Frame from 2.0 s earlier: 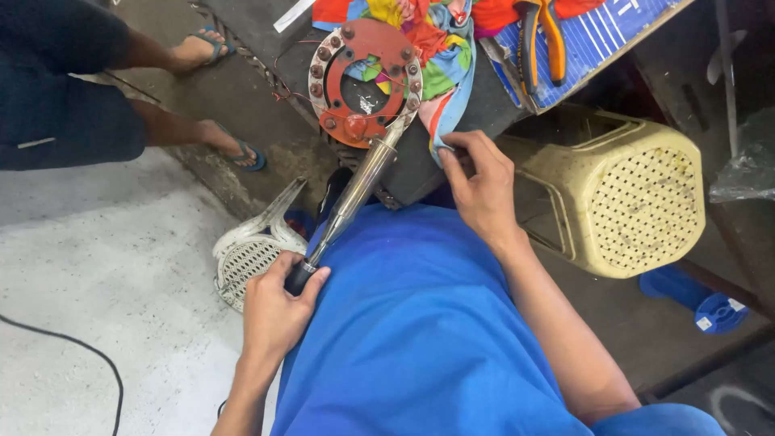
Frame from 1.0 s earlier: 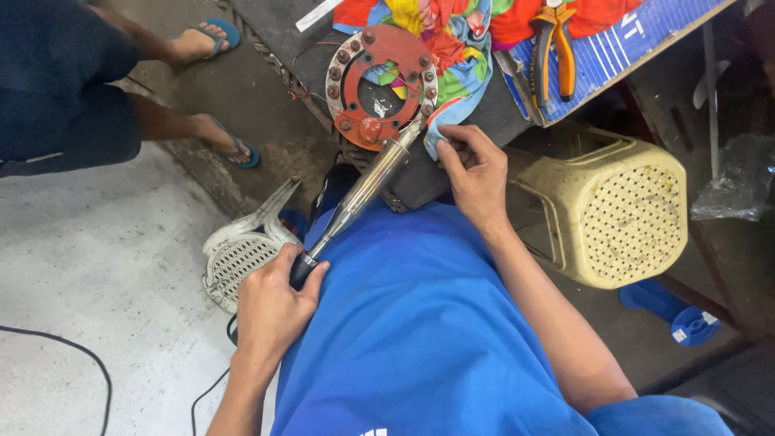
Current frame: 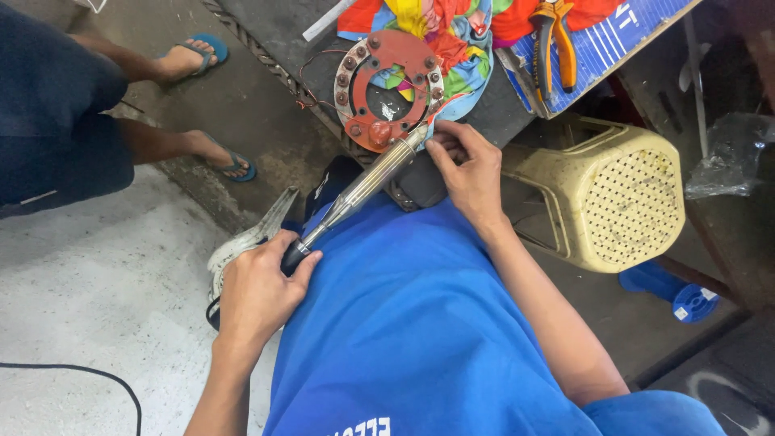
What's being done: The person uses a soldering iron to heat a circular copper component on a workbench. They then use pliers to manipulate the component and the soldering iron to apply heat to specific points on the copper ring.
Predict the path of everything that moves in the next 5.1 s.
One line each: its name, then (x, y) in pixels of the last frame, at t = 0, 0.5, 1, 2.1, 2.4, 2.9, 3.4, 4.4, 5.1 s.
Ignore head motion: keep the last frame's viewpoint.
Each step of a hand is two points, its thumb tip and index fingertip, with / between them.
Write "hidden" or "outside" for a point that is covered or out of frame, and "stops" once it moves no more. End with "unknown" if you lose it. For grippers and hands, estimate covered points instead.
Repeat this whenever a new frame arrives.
soldering iron with black handle: (354, 196) (325, 185) (312, 180) (353, 221) (372, 226) (380, 229) (379, 226) (387, 222) (387, 213)
multicoloured cloth: (455, 42) (455, 37) (452, 34) (478, 78) (472, 82) (467, 72) (464, 59) (465, 62) (466, 55)
left hand: (316, 256)/(299, 243) (287, 254)/(269, 239) (278, 248)/(257, 234) (353, 285)/(331, 279) (376, 288)/(355, 284) (390, 294)/(368, 290) (382, 291)/(360, 289) (390, 293)/(372, 289) (384, 282)/(364, 282)
right hand: (429, 142)/(435, 124) (426, 124)/(438, 127) (452, 138)/(448, 142) (495, 143)/(495, 133) (496, 137)/(507, 130) (477, 140)/(488, 127) (477, 121)/(491, 114) (482, 131)/(489, 117) (552, 110)/(554, 97)

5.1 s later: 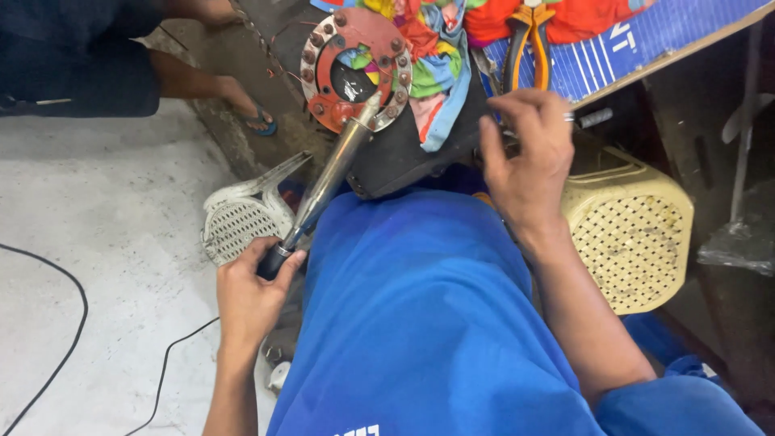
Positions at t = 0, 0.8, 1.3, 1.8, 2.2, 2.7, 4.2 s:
soldering iron with black handle: (325, 187) (319, 173) (333, 187) (347, 193) (350, 194) (350, 198) (357, 204)
orange-handled long-nose pliers: (530, 22) (510, 148) (451, 175) (447, 179) (441, 172) (438, 169) (434, 169)
left hand: (301, 253)/(285, 248) (279, 228)/(268, 216) (305, 255)/(289, 245) (329, 265)/(310, 261) (338, 264)/(312, 261) (341, 267)/(314, 265) (351, 271)/(328, 268)
right hand: (487, 116)/(492, 102) (502, 163)/(475, 169) (447, 194)/(440, 208) (444, 198)/(440, 216) (443, 194)/(428, 203) (441, 190)/(427, 203) (439, 185)/(435, 206)

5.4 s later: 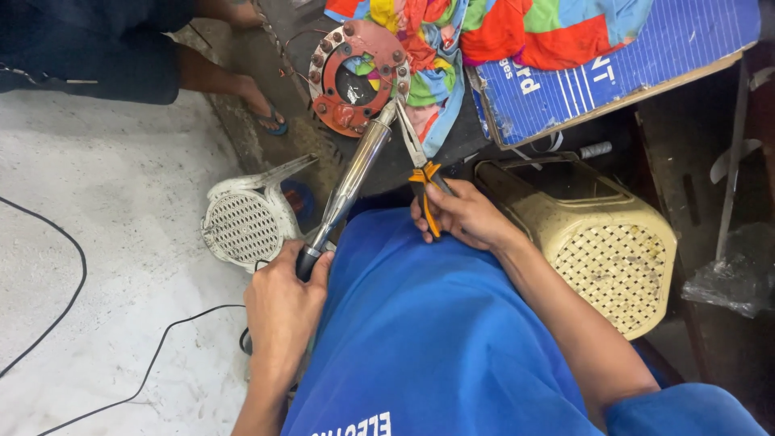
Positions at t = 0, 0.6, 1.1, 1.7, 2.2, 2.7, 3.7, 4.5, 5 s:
soldering iron with black handle: (346, 190) (334, 184) (320, 171) (306, 165) (304, 168) (301, 169) (316, 172) (359, 201) (375, 207)
orange-handled long-nose pliers: (424, 171) (421, 173) (423, 171) (431, 176) (430, 176) (428, 173) (450, 170) (454, 164) (455, 156)
left hand: (329, 254)/(310, 249) (308, 244)/(288, 234) (285, 228)/(269, 221) (273, 220)/(257, 212) (267, 224)/(254, 214) (265, 223)/(253, 208) (275, 216)/(272, 213) (353, 272)/(342, 262) (377, 280)/(357, 262)
right hand: (428, 189)/(418, 210) (428, 185)/(412, 217) (430, 186)/(432, 207) (449, 181)/(432, 205) (449, 189)/(428, 211) (420, 191)/(423, 205) (432, 195)/(454, 211) (447, 191)/(475, 204) (449, 183)/(480, 196)

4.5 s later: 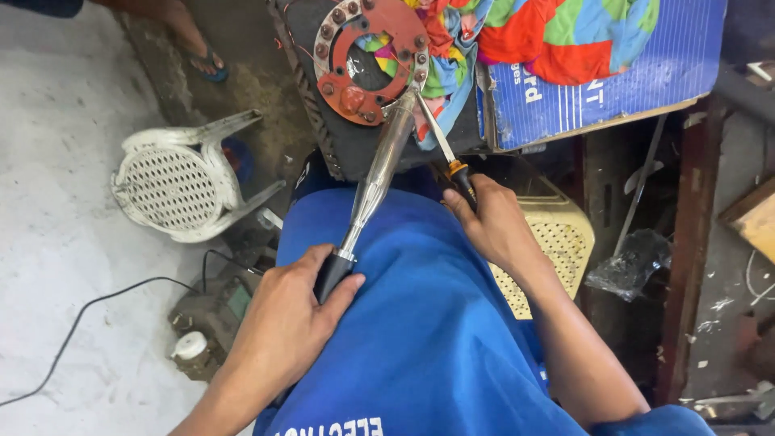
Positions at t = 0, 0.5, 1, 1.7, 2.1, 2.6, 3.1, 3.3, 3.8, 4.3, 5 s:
soldering iron with black handle: (367, 200) (382, 206) (385, 208) (380, 207) (372, 212) (361, 204) (353, 199) (356, 199) (365, 211) (376, 215) (365, 214)
orange-handled long-nose pliers: (455, 167) (461, 160) (466, 156) (469, 154) (470, 141) (581, 125) (481, 170) (465, 173) (465, 164) (457, 165) (489, 153)
left hand: (361, 277)/(341, 262) (383, 285)/(354, 261) (390, 284)/(361, 262) (383, 284)/(358, 266) (376, 284)/(351, 264) (359, 282)/(336, 256) (340, 278)/(321, 252) (340, 278)/(324, 253) (359, 275)/(346, 265) (378, 282)/(352, 264) (367, 282)/(330, 257)
right hand: (446, 193)/(470, 209) (453, 187)/(478, 203) (465, 176)/(476, 199) (469, 180)/(498, 191) (467, 167)/(491, 175) (552, 162)/(548, 153) (471, 196)/(476, 213) (458, 194)/(450, 202) (457, 189)/(476, 208) (451, 192)/(471, 209) (478, 180)/(482, 195)

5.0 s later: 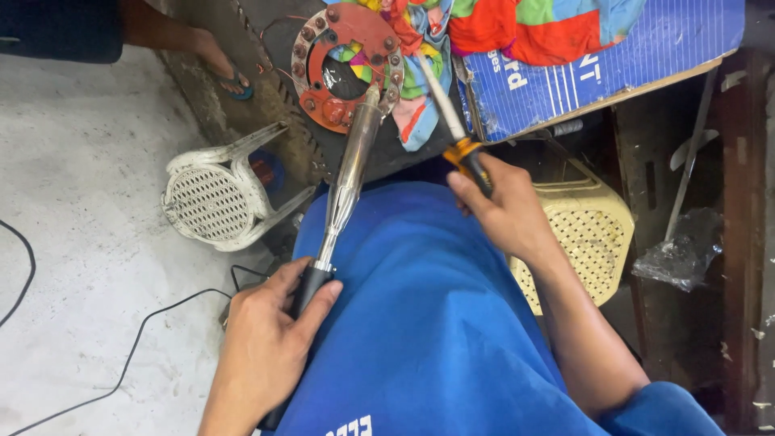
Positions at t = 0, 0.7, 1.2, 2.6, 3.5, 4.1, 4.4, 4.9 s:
soldering iron with black handle: (337, 220) (305, 203) (282, 179) (242, 143) (249, 155) (255, 154) stops
orange-handled long-nose pliers: (461, 147) (461, 157) (430, 201) (376, 176) (371, 173) (392, 177) (388, 181) (375, 173)
left hand: (336, 286)/(309, 264) (278, 275)/(275, 252) (217, 221)/(234, 221) (193, 180)/(214, 160) (198, 195)/(216, 168) (206, 192)/(227, 166) (209, 195)/(230, 169) (210, 199)/(234, 184)
right hand: (452, 176)/(460, 191) (445, 189)/(446, 183) (409, 218)/(420, 235) (364, 192)/(354, 204) (362, 186)/(352, 198) (379, 191)/(366, 200) (368, 196)/(368, 208) (366, 189)/(356, 209)

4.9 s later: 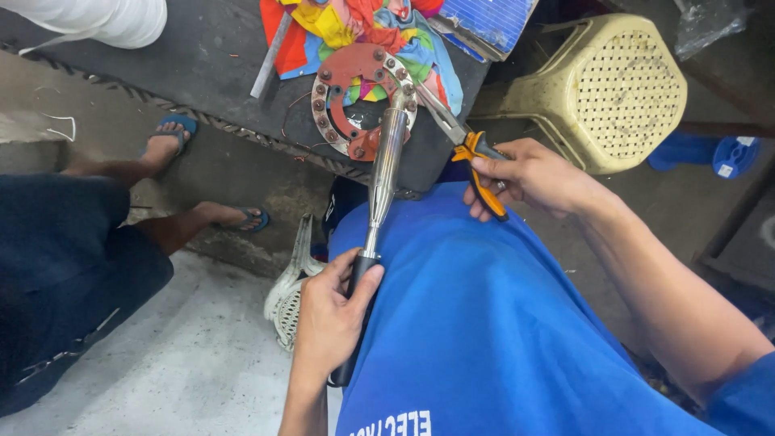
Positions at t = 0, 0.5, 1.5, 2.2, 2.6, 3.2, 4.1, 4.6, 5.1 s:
soldering iron with black handle: (378, 211) (374, 215) (364, 226) (366, 226) (384, 222) (424, 251) (363, 307) (358, 264) (408, 266)
round copper-red ring component: (363, 102) (363, 102) (363, 102) (363, 102) (363, 102) (363, 102) (404, 86) (418, 100) (423, 96)
orange-handled long-nose pliers: (466, 145) (456, 146) (441, 153) (463, 141) (497, 133) (472, 1) outside (499, 75) (514, 110)
left hand: (380, 268)/(376, 249) (377, 276)/(369, 252) (362, 289)/(359, 268) (366, 287)/(356, 263) (386, 276)/(384, 260) (471, 315)/(440, 290) (400, 355)/(384, 333) (378, 319)/(365, 300) (438, 320)/(413, 301)
right hand: (471, 163)/(476, 184) (459, 163)/(476, 182) (443, 163)/(440, 190) (484, 151)/(471, 177) (498, 161)/(482, 161) (483, 51)/(479, 28) (414, 40)/(431, 9) (454, 96)/(481, 100) (510, 135)/(503, 137)

